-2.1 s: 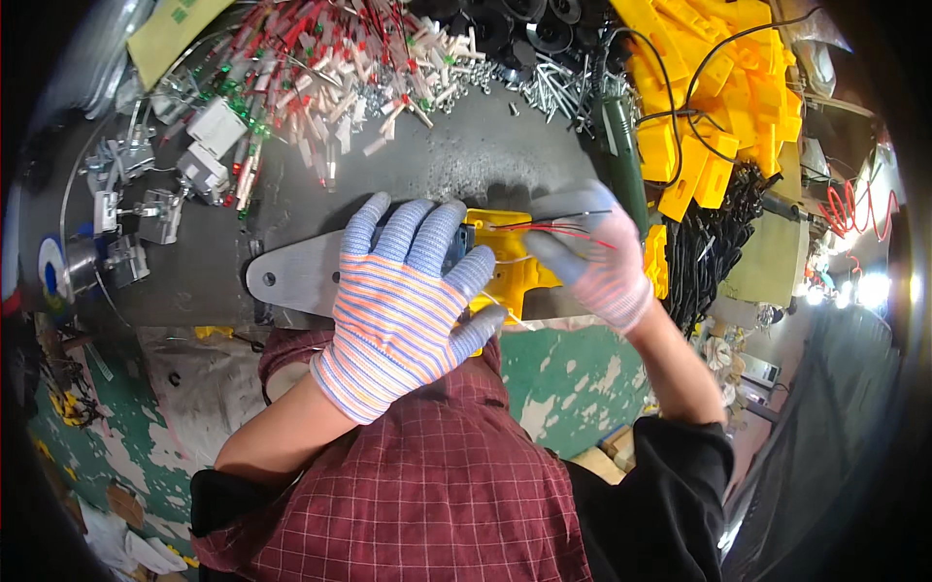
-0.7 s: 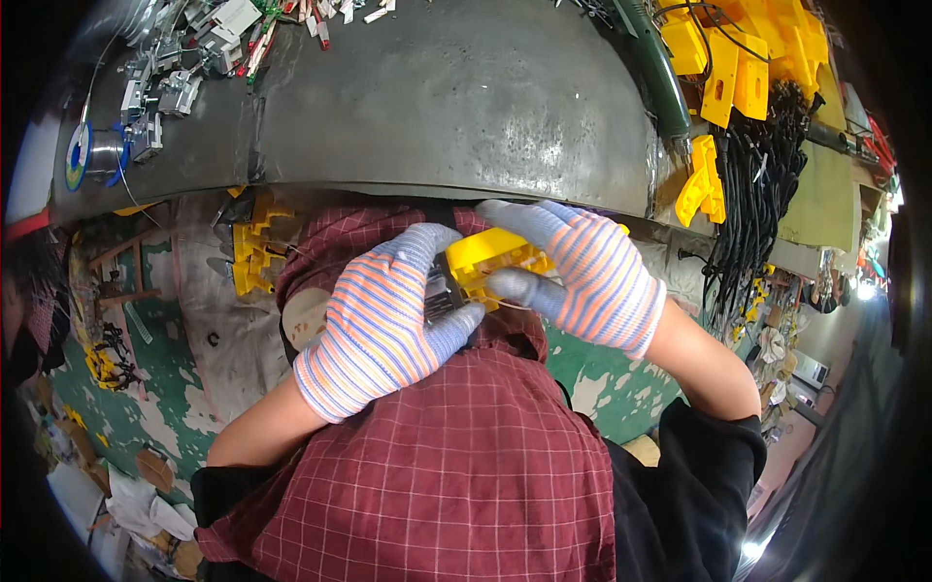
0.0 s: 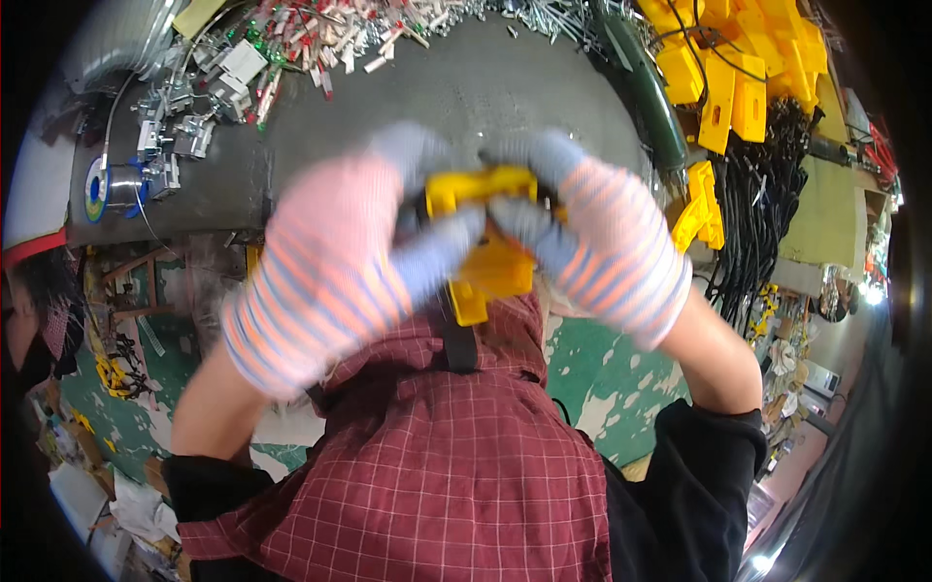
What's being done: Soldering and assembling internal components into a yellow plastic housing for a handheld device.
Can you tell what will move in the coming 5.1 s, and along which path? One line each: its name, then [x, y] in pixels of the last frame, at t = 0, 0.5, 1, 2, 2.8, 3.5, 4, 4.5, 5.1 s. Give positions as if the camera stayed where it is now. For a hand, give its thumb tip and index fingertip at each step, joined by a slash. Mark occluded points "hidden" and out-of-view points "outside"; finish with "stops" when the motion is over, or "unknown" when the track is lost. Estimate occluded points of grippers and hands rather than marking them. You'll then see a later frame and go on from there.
yellow plastic housing with metal plate and wires: [481, 240] [474, 184] [480, 192] [489, 185] [474, 183] [468, 187] [457, 194] stops
left hand: [462, 223]/[439, 168] [471, 187]/[443, 148] [494, 159]/[506, 117] [506, 137]/[507, 114] [460, 132]/[466, 108] [447, 129]/[464, 110] [467, 137]/[464, 120] [459, 157]/[463, 132] [429, 162]/[427, 142]
right hand: [492, 219]/[505, 179] [515, 112]/[544, 115] [529, 154]/[558, 168] [554, 128]/[565, 104] [610, 279]/[624, 229] [515, 148]/[521, 131] [531, 138]/[542, 125] [477, 150]/[461, 121] [502, 115]/[490, 114]

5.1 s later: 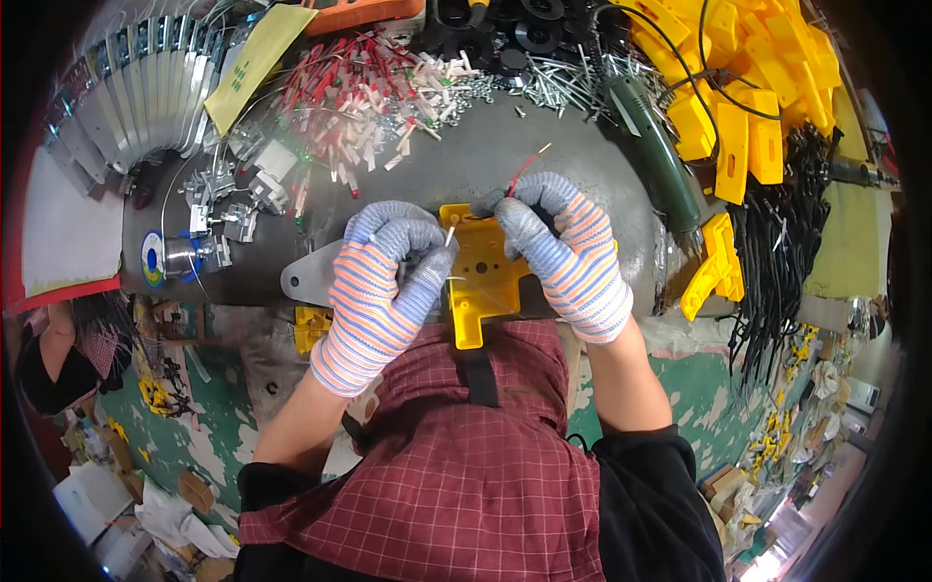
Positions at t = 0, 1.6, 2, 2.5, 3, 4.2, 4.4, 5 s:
left hand: [441, 259]/[437, 243] [445, 236]/[441, 223] [446, 238]/[445, 224] [445, 241]/[444, 227] [457, 238]/[456, 226] [483, 251]/[483, 232] [482, 256]/[484, 246] [491, 252]/[483, 239]
right hand: [500, 215]/[492, 210] [466, 253]/[470, 247] [466, 257]/[470, 251] [466, 259]/[470, 253] [475, 262]/[479, 248] [529, 240]/[513, 224] [531, 263]/[528, 256] [524, 254]/[528, 243]

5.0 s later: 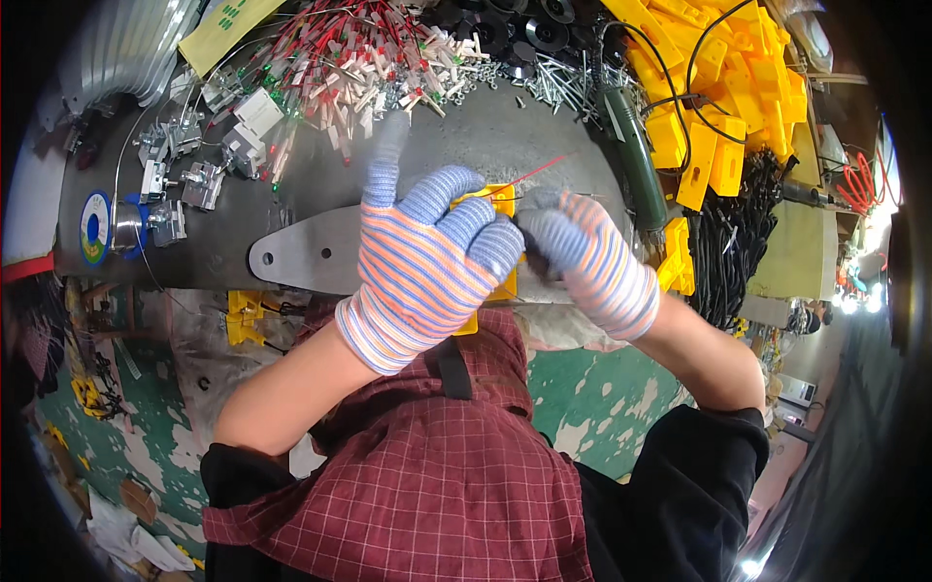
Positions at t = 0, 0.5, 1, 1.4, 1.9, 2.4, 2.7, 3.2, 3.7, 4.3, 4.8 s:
small white insulating sleeve: hidden hidden hidden hidden hidden [571, 232] [542, 216] [535, 216] [520, 217] [504, 224] [514, 221]
left hand: [496, 236]/[493, 222] [493, 235]/[498, 216] [494, 227]/[486, 210] [492, 245]/[494, 225] [490, 244]/[491, 227] [483, 229]/[487, 215] [485, 232]/[487, 218] [487, 234]/[489, 220] [489, 240]/[485, 216] [468, 247]/[465, 228] [480, 244]/[475, 221]
right hand: [527, 241]/[532, 230] [530, 234]/[526, 216] [529, 231]/[518, 198] [556, 125]/[553, 114] [448, 67]/[458, 50] [586, 252]/[579, 227] [548, 234]/[546, 214] [543, 233]/[541, 212] [527, 234]/[521, 217] [525, 237]/[508, 209] [513, 232]/[516, 215]

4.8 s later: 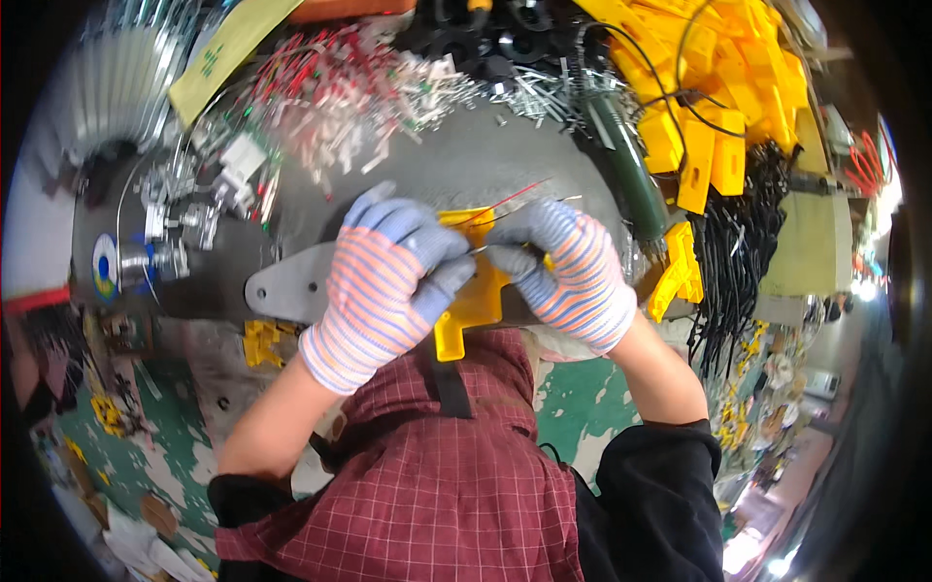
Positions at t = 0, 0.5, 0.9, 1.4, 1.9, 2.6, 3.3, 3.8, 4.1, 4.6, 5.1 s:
yellow plastic housing with metal plate and wires: [473, 284] [458, 271] [429, 259] [441, 260] stops
black power cord: hidden hidden hidden [783, 266] [692, 230] [620, 261] [612, 273] [608, 268] [607, 274] [604, 277] [598, 268]
small white insulating sleeve: [478, 250] hidden hidden hidden [439, 257] stops
left hand: [459, 270]/[451, 248] [397, 323]/[367, 239] [386, 330]/[345, 229] [439, 401]/[435, 352] [565, 508]/[579, 457] [506, 362]/[500, 350] [466, 312]/[446, 247] [330, 287]/[329, 262] [429, 355]/[432, 329] [431, 368]/[428, 342] [416, 356]/[424, 331]
right hand: [488, 257]/[490, 240] [724, 271]/[727, 269] [719, 264]/[730, 257] [799, 229]/[782, 222] [701, 202]/[679, 184] [493, 343]/[479, 324] [481, 314]/[472, 315] [470, 348]/[469, 337] [461, 354]/[458, 341] [449, 374]/[447, 354] [460, 371]/[461, 355]

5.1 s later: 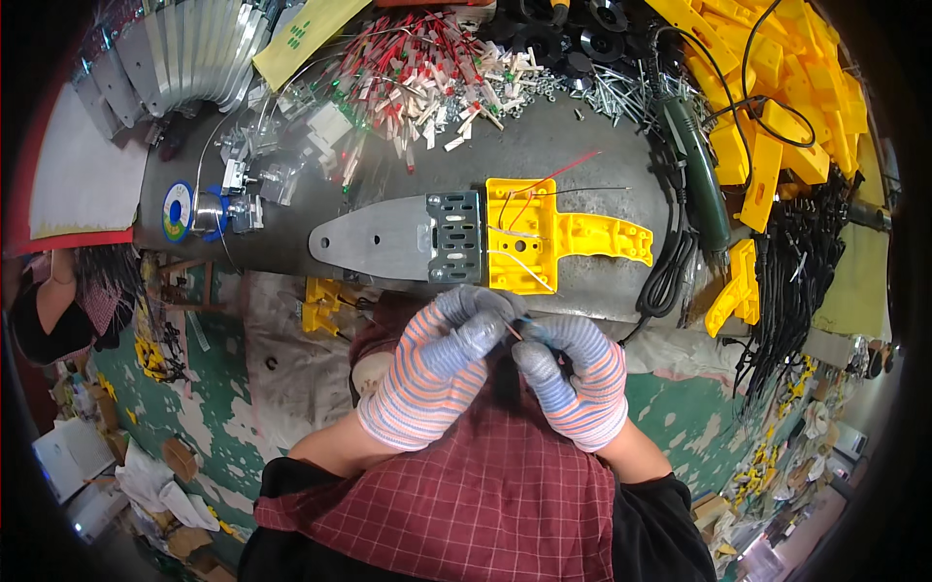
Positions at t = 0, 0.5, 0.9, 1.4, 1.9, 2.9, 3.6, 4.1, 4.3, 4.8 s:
black power cord: [667, 269] [684, 267] [690, 273] [694, 275] [687, 272] [685, 276] [689, 283] stops
small white insulating sleeve: hidden hidden hidden hidden hidden [545, 307] [561, 314] [529, 269] stops
left hand: [483, 326]/[494, 304] [481, 128]/[501, 115] [489, 137]/[493, 119] [481, 195]/[483, 175] [509, 321]/[507, 307] [533, 339]/[545, 318] [543, 312]/[538, 300] [528, 327]/[526, 313] [559, 334]/[554, 316] [448, 290]/[436, 274]
right hand: [520, 350]/[524, 335] [576, 327]/[585, 323] [583, 310]/[591, 302] [582, 315]/[588, 304] [550, 328]/[559, 317] [575, 321]/[579, 306] [573, 339]/[572, 331] [562, 333]/[570, 327] [558, 340]/[568, 334] [554, 318]/[574, 292]

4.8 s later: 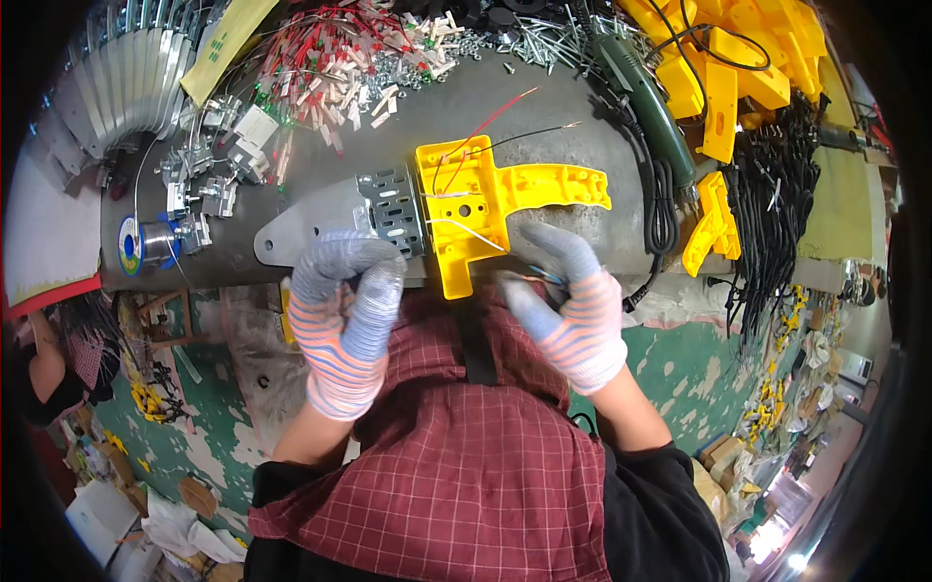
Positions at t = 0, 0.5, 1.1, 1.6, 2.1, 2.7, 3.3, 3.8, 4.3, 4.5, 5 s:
black power cord: [658, 215] [652, 189] [644, 201] [636, 203] [643, 199] [640, 201] [636, 200] [635, 199] [637, 200] [638, 202] [643, 193]
left hand: [384, 269]/[369, 256] [463, 246]/[467, 218] [460, 213]/[456, 188] [466, 228]/[471, 197] [467, 219]/[469, 198] [461, 210]/[458, 197] [470, 213]/[467, 193] [468, 218]/[472, 192] [474, 221]/[471, 202] [472, 224]/[473, 203] [470, 229]/[477, 205]
right hand: [511, 281]/[528, 249] [541, 206]/[548, 198] [532, 195]/[534, 191] [486, 207]/[497, 210] [518, 222]/[520, 196] [522, 199]/[518, 190] [504, 206]/[496, 194] [494, 214]/[499, 202] [508, 234]/[497, 195] [511, 236]/[499, 200] [513, 233]/[507, 202]

